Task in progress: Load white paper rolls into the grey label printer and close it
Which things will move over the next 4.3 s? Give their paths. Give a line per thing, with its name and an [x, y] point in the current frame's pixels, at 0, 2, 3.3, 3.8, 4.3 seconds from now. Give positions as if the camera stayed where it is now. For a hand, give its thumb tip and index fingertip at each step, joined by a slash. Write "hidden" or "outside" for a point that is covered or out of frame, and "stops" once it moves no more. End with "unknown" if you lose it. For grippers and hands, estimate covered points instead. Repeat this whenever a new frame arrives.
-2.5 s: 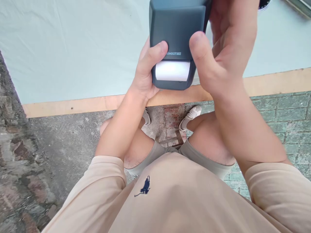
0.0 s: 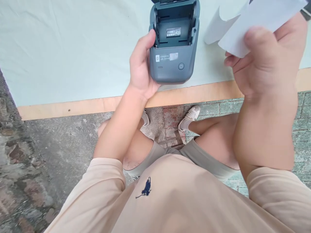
grey label printer: [173, 42] [176, 47] [178, 52] [174, 45] [175, 45]
white paper roll with small core: [265, 23] [226, 67] [226, 67] [226, 67] [224, 58]
white paper roll with large notched black core: [220, 25] [171, 73] [184, 56] [210, 41] [240, 24]
left hand: [153, 27]/[172, 30] [155, 33]/[169, 37] [170, 44]/[185, 38] [152, 37]/[168, 38] [153, 35]/[171, 36]
right hand: [251, 32]/[240, 11] outside [188, 46]/[179, 36] unknown

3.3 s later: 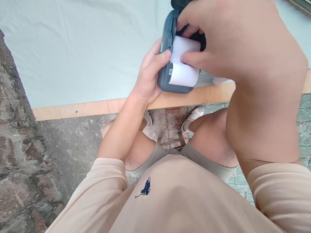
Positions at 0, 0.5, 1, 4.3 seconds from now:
grey label printer: [178, 55] [174, 47] stops
white paper roll with small core: [220, 80] [220, 80] [225, 60] [167, 70]
white paper roll with large notched black core: [185, 58] [211, 42] [243, 23] hidden
left hand: [169, 47]/[184, 41] [152, 41]/[169, 41] [153, 40]/[171, 39] [169, 64]/[173, 45]

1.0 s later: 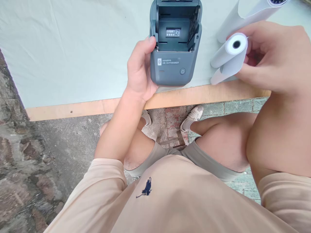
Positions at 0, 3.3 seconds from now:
white paper roll with small core: [230, 55] [166, 66]
left hand: [151, 33]/[170, 33] [168, 60]/[173, 38]

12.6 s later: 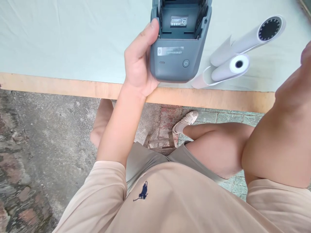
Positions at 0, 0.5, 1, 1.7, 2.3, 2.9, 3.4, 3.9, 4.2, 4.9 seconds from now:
grey label printer: [179, 38] [182, 39] [188, 37] [190, 36] [193, 34] [193, 32] [196, 36] [195, 37] [200, 34] [197, 44]
white paper roll with small core: [228, 70] [238, 82] [203, 23] [190, 32] [192, 40] [182, 75] [184, 75] [182, 77] [183, 83] [177, 86]
left hand: [155, 18]/[173, 15] [160, 16]/[185, 18] [176, 26]/[188, 10] [170, 19]/[185, 4] [179, 51]/[189, 24] [181, 20]/[195, 33] [183, 27]/[190, 34] [185, 25]/[193, 28] [191, 37]/[192, 34] [167, 35]/[170, 49]

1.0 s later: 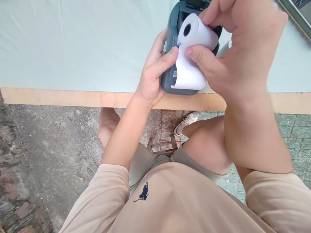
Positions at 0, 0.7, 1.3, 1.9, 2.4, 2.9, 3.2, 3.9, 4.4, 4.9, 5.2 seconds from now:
grey label printer: [186, 52] [187, 50] [190, 50] [190, 48] [193, 52] [192, 53] [196, 51] [193, 58] [205, 55] [212, 50] [213, 57]
white paper roll with small core: [197, 40] [187, 48] [189, 54] [182, 83] [184, 83] [182, 85] [184, 91] [178, 93] [189, 89] [208, 57] [211, 70]
left hand: [175, 44]/[184, 31] [169, 39]/[181, 25] [179, 63]/[185, 41] [179, 40]/[191, 48] [181, 45]/[187, 51] [183, 45]/[190, 46] [188, 53]/[189, 50] [167, 49]/[170, 61] [179, 40]/[185, 55] [187, 35]/[208, 45] [205, 53]/[212, 50]
right hand: [188, 54]/[197, 30] [195, 54]/[197, 42] unknown

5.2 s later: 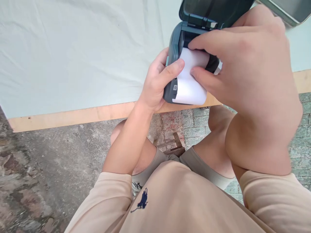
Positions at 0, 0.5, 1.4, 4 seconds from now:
grey label printer: [190, 60] [187, 61] [190, 55] [177, 47]
white paper roll with small core: [192, 70] [210, 52] [203, 68] [282, 20]
left hand: [181, 57]/[187, 54] [179, 48]/[184, 56] [180, 54]/[187, 50] [154, 39]/[169, 38]
right hand: [200, 66]/[191, 54] [238, 40]/[225, 13] unknown

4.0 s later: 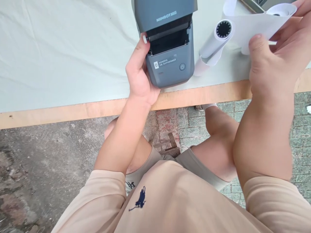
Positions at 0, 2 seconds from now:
left hand: [145, 33]/[159, 33] [153, 40]/[168, 40]
right hand: [256, 42]/[274, 16] [211, 86]/[224, 34]

